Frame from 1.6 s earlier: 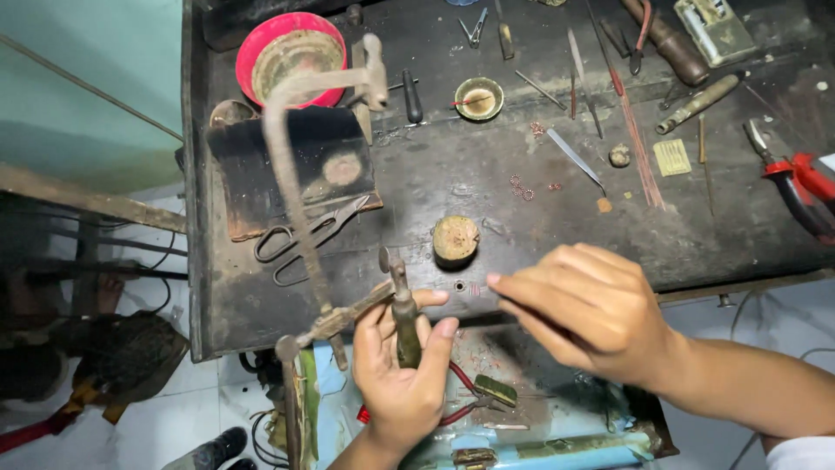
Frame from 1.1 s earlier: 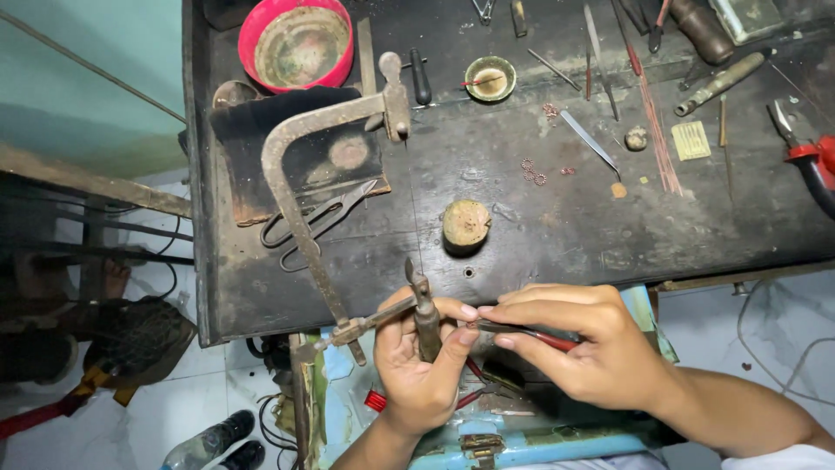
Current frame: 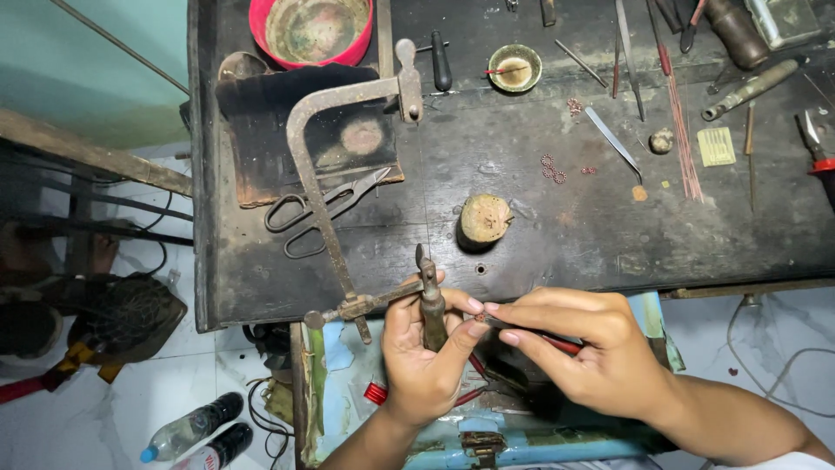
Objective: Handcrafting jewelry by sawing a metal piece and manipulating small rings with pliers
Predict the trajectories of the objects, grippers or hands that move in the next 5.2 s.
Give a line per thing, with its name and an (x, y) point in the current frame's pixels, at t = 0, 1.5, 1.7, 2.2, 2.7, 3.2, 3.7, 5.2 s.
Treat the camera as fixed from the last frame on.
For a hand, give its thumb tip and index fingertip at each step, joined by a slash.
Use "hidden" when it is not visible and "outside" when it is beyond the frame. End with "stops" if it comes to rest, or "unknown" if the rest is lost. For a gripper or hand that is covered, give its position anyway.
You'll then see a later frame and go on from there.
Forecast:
jeweler's saw with wooden handle: (324, 225) (561, 229) (562, 227) (559, 224) (560, 223) (557, 224) (560, 226) (552, 269)
small red-handled pliers: (538, 336) (523, 223) stops
small copper ring piece: (480, 316) (503, 216) stops
left hand: (476, 324)/(439, 278) (486, 326)/(483, 280) (490, 326)/(484, 288) (488, 328)/(484, 284) (488, 325)/(487, 280) (488, 328)/(485, 289) (486, 326)/(488, 281) (470, 361)/(479, 319)
right hand: (505, 336)/(491, 312) (519, 232)/(516, 212) (525, 232)/(513, 215) (528, 231)/(513, 216) (529, 231)/(515, 217) (534, 227)/(514, 217) (531, 231)/(517, 217) (525, 232)/(522, 213)

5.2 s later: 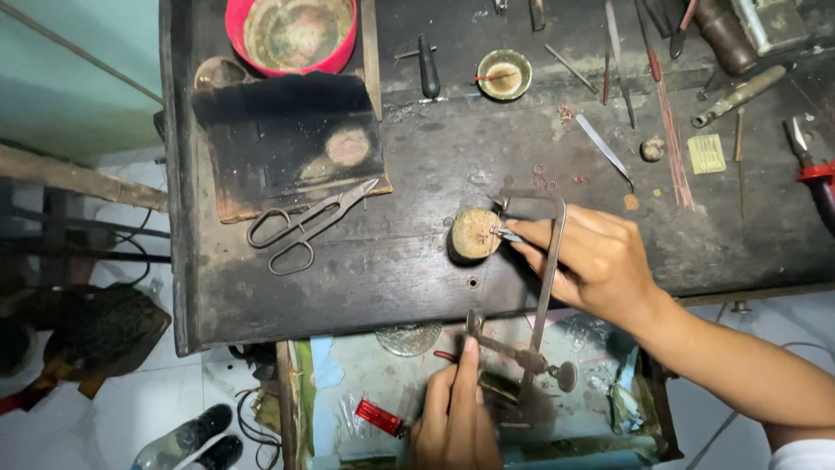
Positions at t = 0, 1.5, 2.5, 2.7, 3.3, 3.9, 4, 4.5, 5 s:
jeweler's saw with wooden handle: (547, 287) (547, 282) (547, 271) (546, 274) (455, 249) (432, 245) stops
left hand: (464, 386)/(473, 341) (473, 384)/(476, 337) (481, 375)/(473, 341) (476, 374)/(475, 326) (469, 368)/(468, 323) (471, 358)/(467, 310) (467, 363)/(471, 316) (468, 359)/(464, 311) (464, 365)/(461, 315)

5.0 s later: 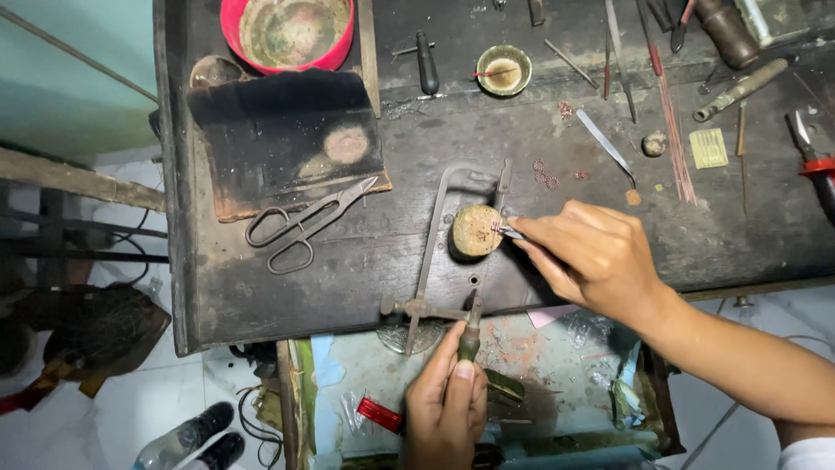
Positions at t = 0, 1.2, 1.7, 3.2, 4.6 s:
jeweler's saw with wooden handle: (429, 248) (320, 249) (315, 256) stops
small red-handled pliers: (515, 235) (549, 242) (565, 339) (540, 372) (545, 380)
small copper ring piece: (496, 227) (520, 228) (539, 332) (496, 375) (503, 389)
left hand: (466, 363)/(463, 313) (357, 348)/(339, 315) (488, 396)/(488, 369) (497, 380)/(492, 377) (504, 382)/(499, 392)
right hand: (520, 238)/(519, 225) (550, 242)/(543, 221) (571, 336)/(557, 319) (506, 379)/(504, 374) (511, 389)/(509, 383)

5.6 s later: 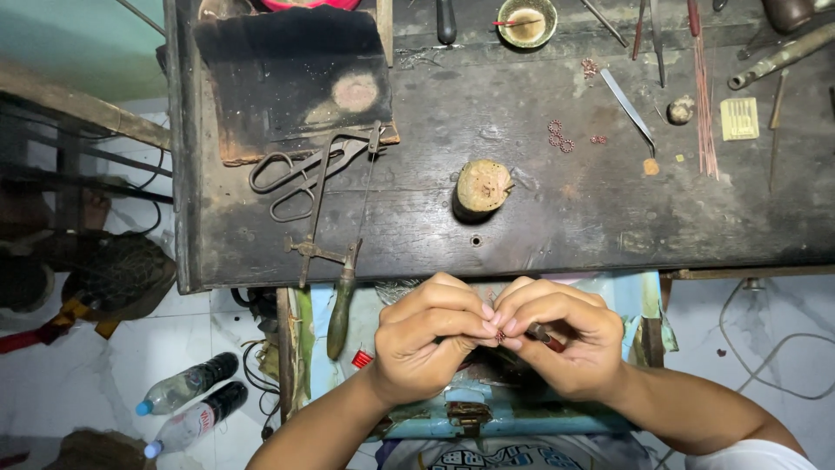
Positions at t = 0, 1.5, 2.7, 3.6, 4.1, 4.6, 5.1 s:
small copper ring piece: (500, 336) (502, 326) (498, 326) (490, 317) (488, 311) stops
left hand: (491, 334)/(490, 328) (493, 324)/(493, 327) (491, 319)/(494, 328) (481, 319)/(483, 307) (475, 310)/(481, 302) (486, 309)/(488, 298) (482, 300)/(494, 297)
right hand: (501, 340)/(509, 332) (502, 331)/(510, 323) (503, 329)/(507, 326) (507, 315)/(501, 299) (494, 333)/(488, 299) (498, 328)/(491, 294) (507, 324)/(493, 290)

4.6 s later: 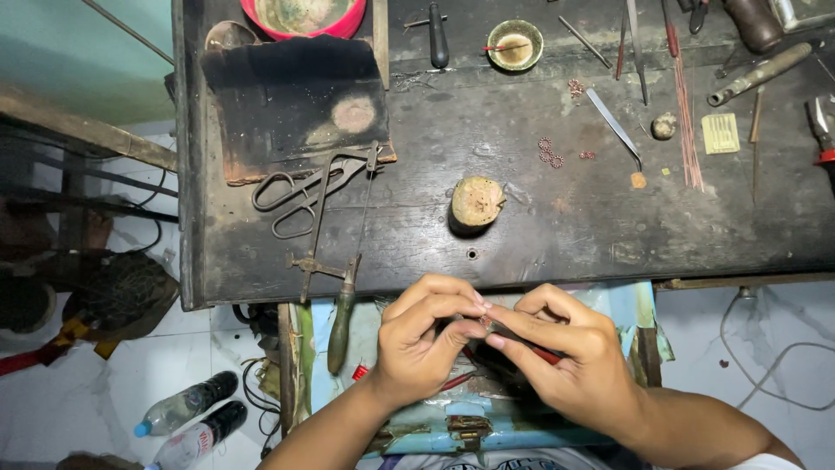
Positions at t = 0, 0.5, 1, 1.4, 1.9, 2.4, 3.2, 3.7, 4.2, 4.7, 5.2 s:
jeweler's saw with wooden handle: (320, 218) (320, 218) (320, 218) (320, 218) (320, 215) (326, 222) (548, 212) (555, 209) (556, 207) (554, 214) (517, 182)
small red-handled pliers: (535, 349) (534, 345) (538, 343) (540, 322) (543, 210) (528, 216) (516, 209) (515, 210) (515, 210) (514, 211) (529, 217)
small copper ring piece: (485, 320) (485, 318) (483, 313) (480, 293) (500, 192) (491, 194) stops
left hand: (480, 320)/(481, 309) (476, 311)/(487, 309) (477, 307)/(485, 303) (475, 306)/(471, 272) (361, 318)/(334, 287) (377, 320)/(378, 287) (457, 312)/(470, 269) (475, 309)/(480, 267) (477, 311)/(480, 265) (475, 318)/(480, 272) (470, 294)/(458, 254)
right hand: (492, 339)/(485, 306) (502, 335)/(487, 302) (501, 335)/(481, 297) (506, 317)/(494, 293) (517, 205)/(519, 185) (507, 212)/(503, 195) (515, 214)/(508, 198) (517, 221)/(507, 199) (517, 219)/(508, 200) stops

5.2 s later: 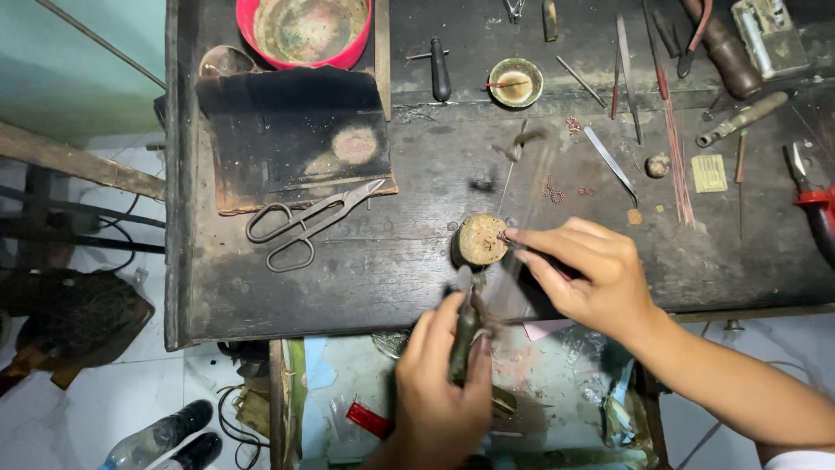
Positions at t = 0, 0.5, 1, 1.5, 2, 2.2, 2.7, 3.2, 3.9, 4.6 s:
jeweler's saw with wooden handle: (524, 222) (313, 237) (295, 271) (299, 266) (365, 257) (547, 271) (563, 248) stops
small red-handled pliers: (535, 256) (543, 331) (531, 338) (535, 341) (565, 269) (558, 254) (522, 247) stops
small copper ring piece: (501, 236) (492, 315) (477, 323) (481, 325) (522, 251) (508, 232) (497, 234) stops
left hand: (477, 336)/(464, 294) (486, 321)/(463, 306) (470, 325)/(450, 320) (470, 325)/(451, 319) (421, 370)/(437, 349) (453, 381)/(446, 327) (482, 350)/(481, 306) stops
right hand: (519, 254)/(516, 239) (514, 337)/(503, 311) (502, 345)/(490, 324) (501, 345)/(496, 338) (539, 269)/(540, 244) (527, 247)/(527, 236) (523, 251)/(513, 235) (530, 250)/(509, 234) (543, 246)/(510, 234) (538, 248)/(510, 235)

